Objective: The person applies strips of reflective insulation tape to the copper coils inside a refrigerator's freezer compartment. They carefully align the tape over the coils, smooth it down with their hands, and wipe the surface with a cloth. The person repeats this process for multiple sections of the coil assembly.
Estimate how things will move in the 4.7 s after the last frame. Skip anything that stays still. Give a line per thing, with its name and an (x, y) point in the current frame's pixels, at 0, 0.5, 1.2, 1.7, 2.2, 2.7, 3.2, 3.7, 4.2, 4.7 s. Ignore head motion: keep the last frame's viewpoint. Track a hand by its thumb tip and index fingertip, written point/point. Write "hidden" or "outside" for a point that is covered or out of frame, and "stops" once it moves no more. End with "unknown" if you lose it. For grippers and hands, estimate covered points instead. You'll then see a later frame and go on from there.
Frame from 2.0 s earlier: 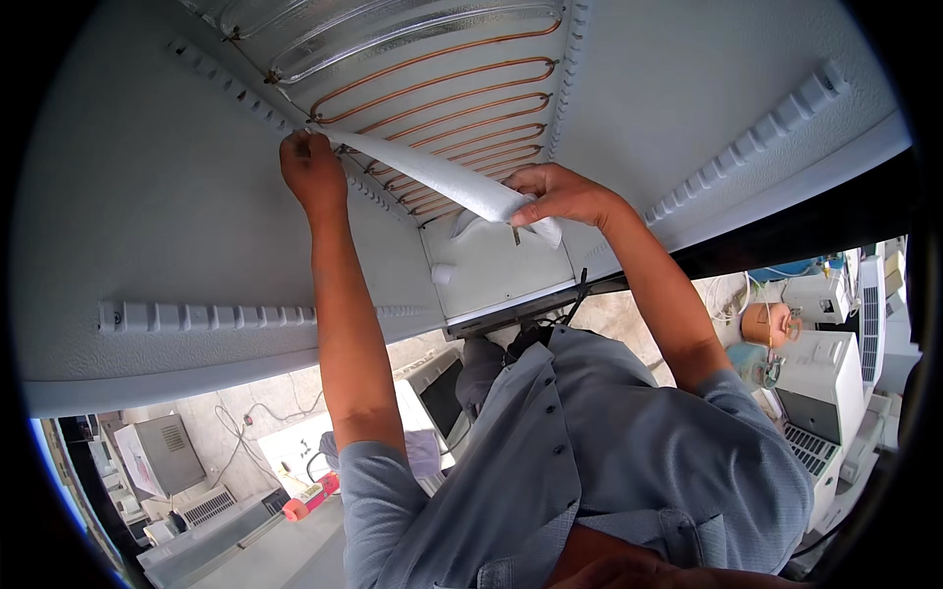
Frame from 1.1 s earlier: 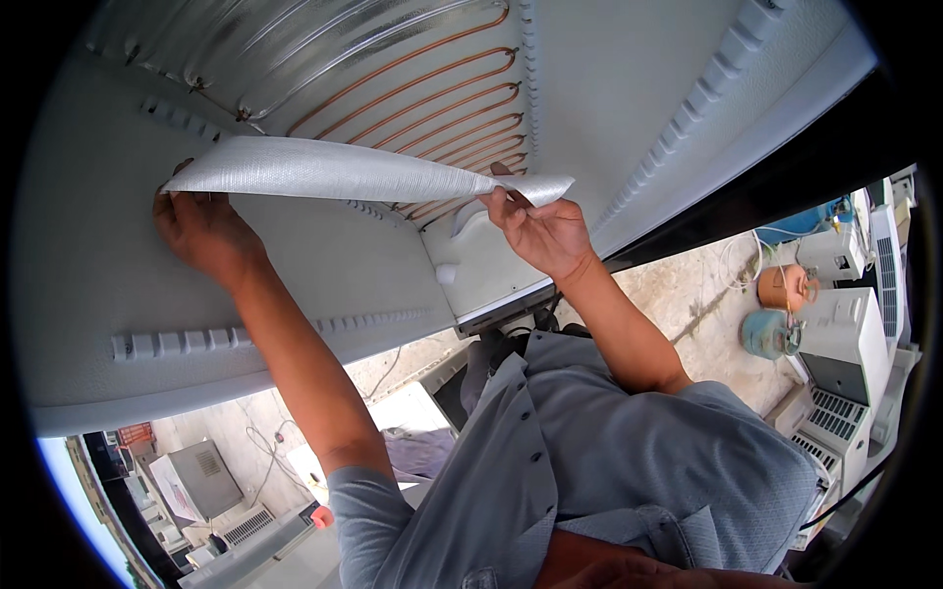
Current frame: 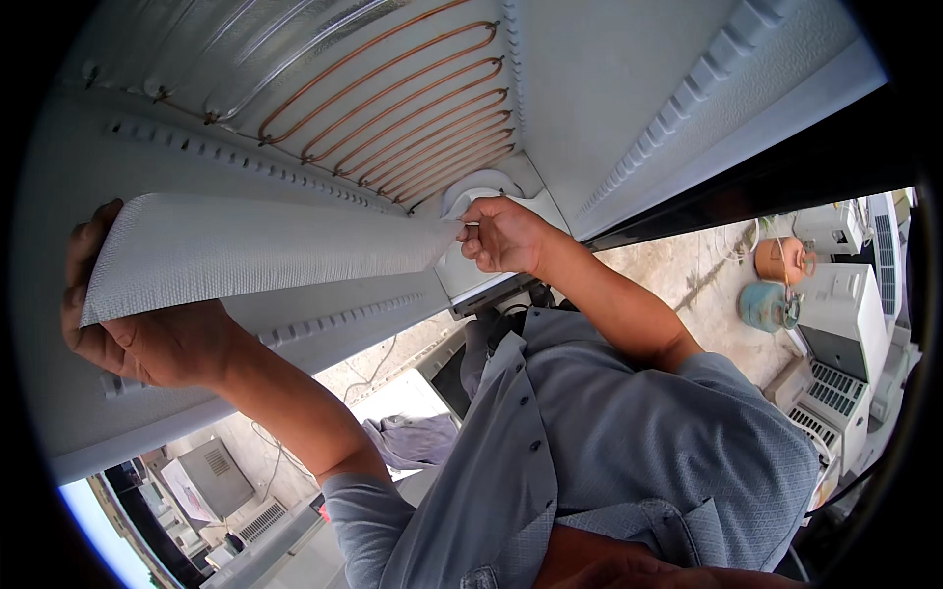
silver foil tape strip: (273, 244) (271, 260) (270, 269) (274, 296) (265, 318) (266, 257) (295, 203) (366, 126) (384, 79) (362, 72)
left hand: (102, 324)/(83, 285) (112, 359)/(82, 335) (89, 328)/(70, 293) (85, 361)/(63, 334) (76, 393)/(47, 368) (57, 338)/(47, 297) (103, 230)/(102, 222) (230, 201)/(233, 202) (266, 159)/(267, 165) (275, 127)/(259, 153)
right hand: (465, 214)/(464, 224) (470, 216)/(475, 224) (477, 231)/(470, 228) (472, 239)/(467, 244) (468, 246)/(464, 246) (492, 251)/(467, 239) (511, 227)/(501, 218) (528, 100)/(511, 111) (510, 24)/(499, 29) (509, 10)/(485, 8)

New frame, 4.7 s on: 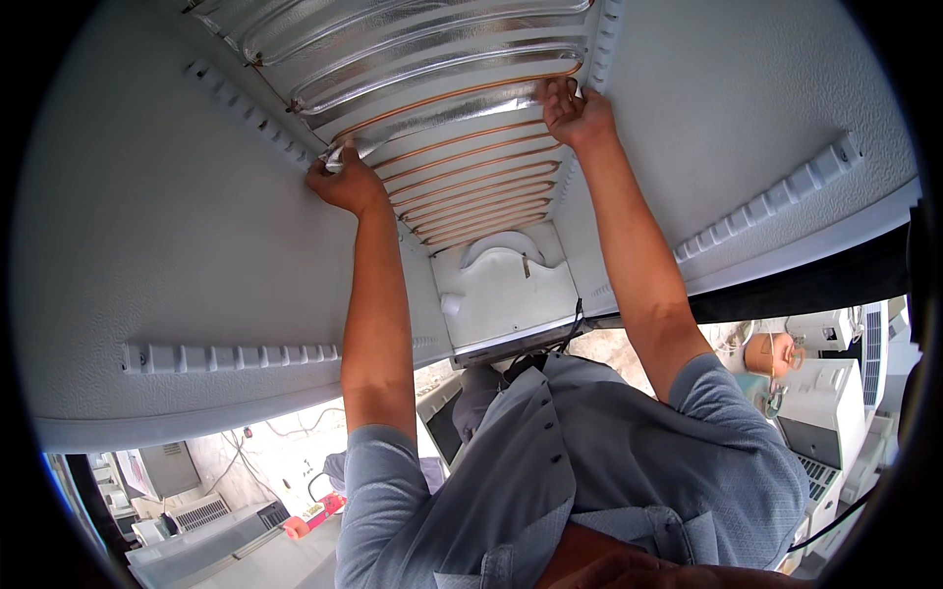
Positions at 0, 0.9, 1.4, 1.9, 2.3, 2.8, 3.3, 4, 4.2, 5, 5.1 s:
silver foil tape strip: (446, 113) (455, 105) (455, 103) (453, 105) (454, 105) (453, 102) (450, 104) (452, 100) stops
left hand: (347, 139)/(321, 159) (352, 125)/(327, 151) (350, 125)/(326, 149) (340, 134)/(325, 150) (340, 135)/(326, 148) (338, 131)/(324, 147) (338, 136)/(326, 146) (342, 133)/(329, 144) (343, 134)/(332, 141) (343, 133)/(327, 140) (340, 133)/(320, 141)
right hand: (587, 92)/(569, 85) (585, 86)/(565, 79) (583, 83)/(566, 77) (585, 86)/(571, 78) (585, 84)/(569, 75) (584, 81)/(568, 73) (583, 80)/(569, 73) (586, 79)/(570, 69) stops

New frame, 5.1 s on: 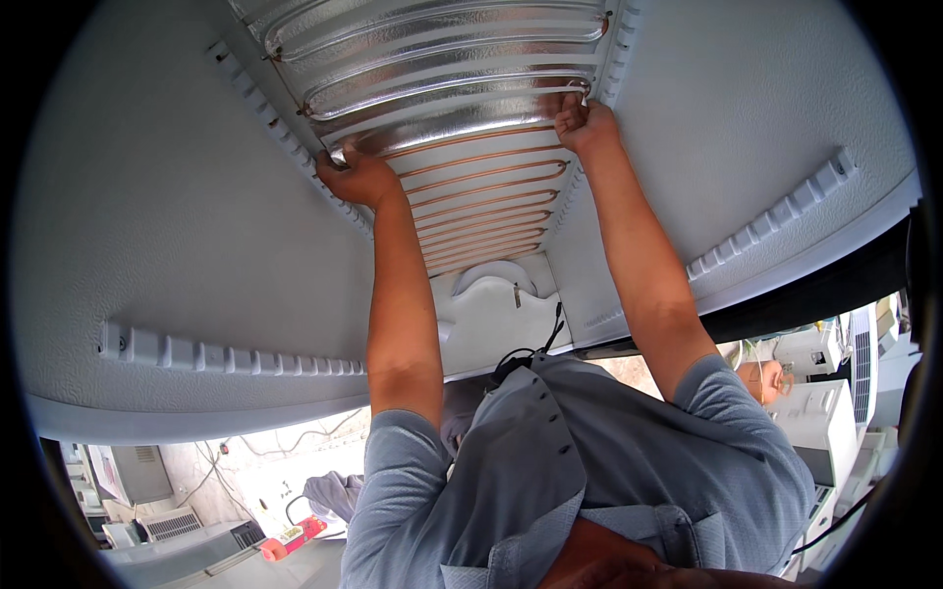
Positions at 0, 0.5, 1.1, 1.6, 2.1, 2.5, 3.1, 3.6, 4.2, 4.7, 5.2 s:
silver foil tape strip: (460, 115) (478, 115) (499, 115) (509, 119) (484, 119) (467, 126) (470, 108) (469, 116) (476, 116) (444, 118) (482, 110)
left hand: (347, 144)/(326, 150) (349, 137)/(324, 150) (338, 145)/(334, 148) (359, 173)/(337, 162) (394, 152)/(393, 126) (353, 178)/(350, 165) (448, 145)/(459, 112) (414, 146)/(424, 118) (358, 158)/(357, 144) (401, 146)/(403, 124) (359, 154)/(352, 140)
right hand: (592, 105)/(577, 94) (589, 105)/(575, 96) (569, 120)/(584, 104) (539, 134)/(551, 111) (551, 120)/(552, 101) (564, 122)/(562, 99) (481, 139)/(468, 115) (500, 131)/(488, 107) (559, 116)/(563, 102) (448, 136)/(442, 121) (553, 108)/(564, 94)

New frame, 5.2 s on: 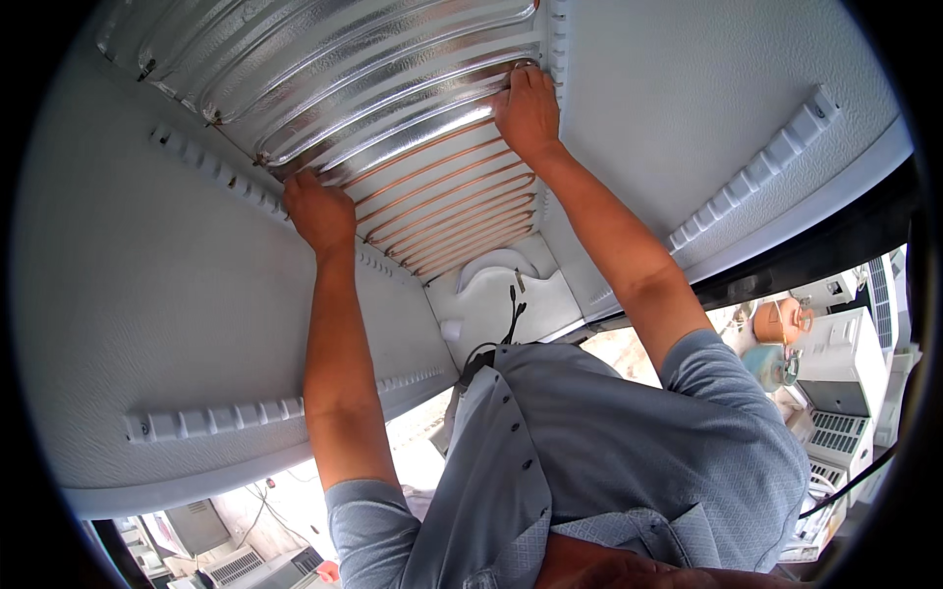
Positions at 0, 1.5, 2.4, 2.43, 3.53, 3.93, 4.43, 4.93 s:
left hand: (323, 186)/(314, 175) (372, 168)/(372, 143) (402, 136)/(403, 131) (401, 138)/(402, 132) (362, 158)/(361, 157) (345, 167)/(343, 166) (320, 177)/(321, 171) (338, 170)/(335, 168)
right hand: (504, 95)/(512, 77) (505, 100)/(537, 76) (437, 129)/(428, 121) (435, 129)/(427, 122) (407, 141)/(406, 135) (465, 115)/(457, 108) (528, 96)/(515, 89) (513, 105)/(512, 103)

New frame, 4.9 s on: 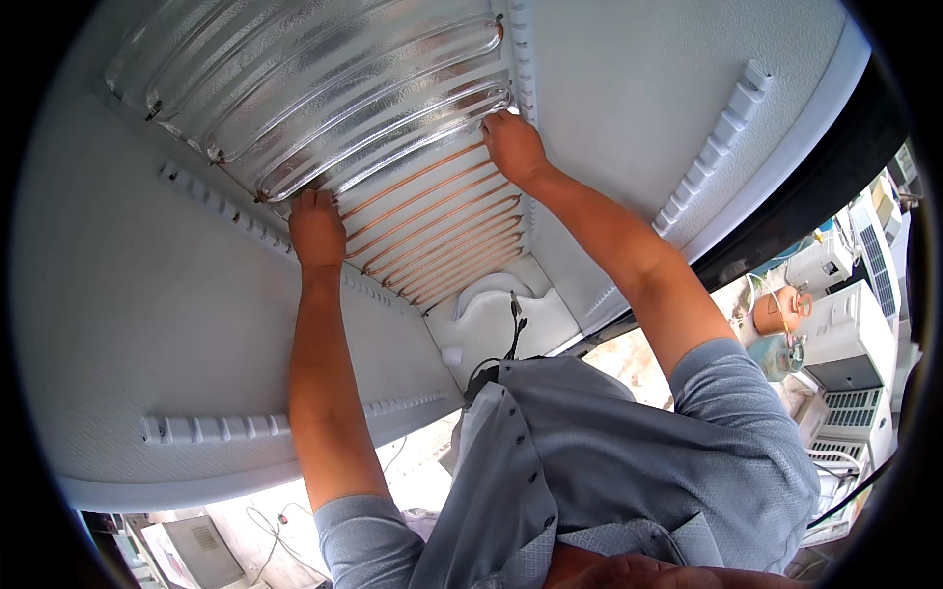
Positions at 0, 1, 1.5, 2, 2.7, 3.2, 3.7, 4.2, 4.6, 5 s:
left hand: (332, 205)/(329, 203) (429, 147)/(408, 161) (401, 160)/(385, 174) (449, 324)/(450, 332) (491, 467)/(497, 469) (517, 494)/(522, 492) (520, 485)/(527, 484) (510, 477)/(515, 475) (483, 478)/(485, 479) (409, 537)/(411, 547)
right hand: (490, 132)/(489, 130) (453, 138)/(467, 142) (500, 122)/(490, 140) (506, 122)/(500, 138) (512, 108)/(494, 123) (346, 189)/(341, 180) (323, 201)/(320, 201) (322, 200)/(309, 195) (321, 205)/(307, 199) (328, 231)/(318, 215)

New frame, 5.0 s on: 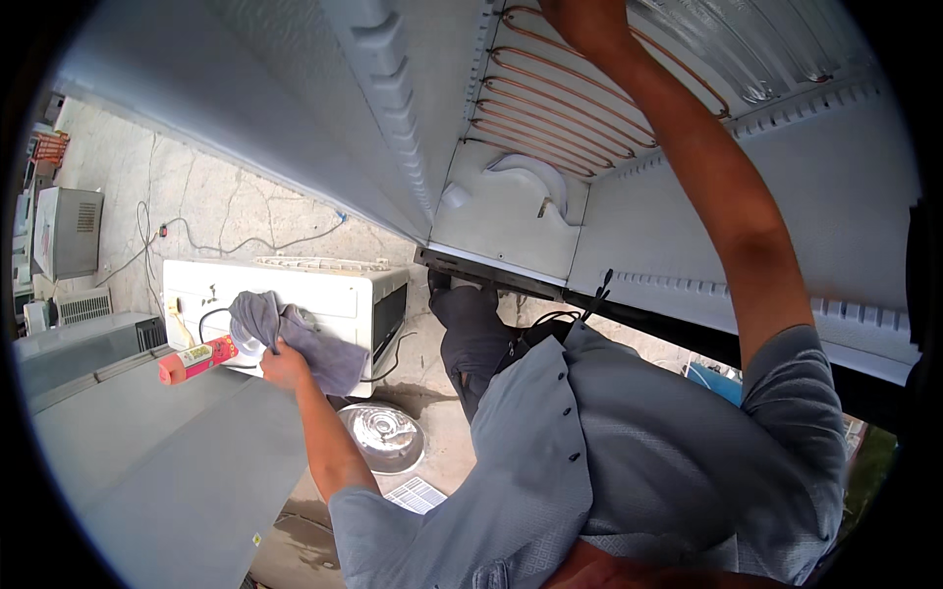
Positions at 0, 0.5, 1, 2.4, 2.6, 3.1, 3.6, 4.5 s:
gray-purple cloth: (305, 342) (338, 378) (723, 123) (737, 95) (715, 95) (734, 89) (701, 62) outside
left hand: (277, 337)/(270, 347) (329, 418)/(302, 391) (86, 291)/(30, 259) unknown
right hand: outside (458, 290)/(462, 239) (741, 121)/(732, 121) (729, 96)/(730, 101) (726, 91)/(729, 97) (731, 77)/(736, 86) (692, 54)/(704, 61) outside

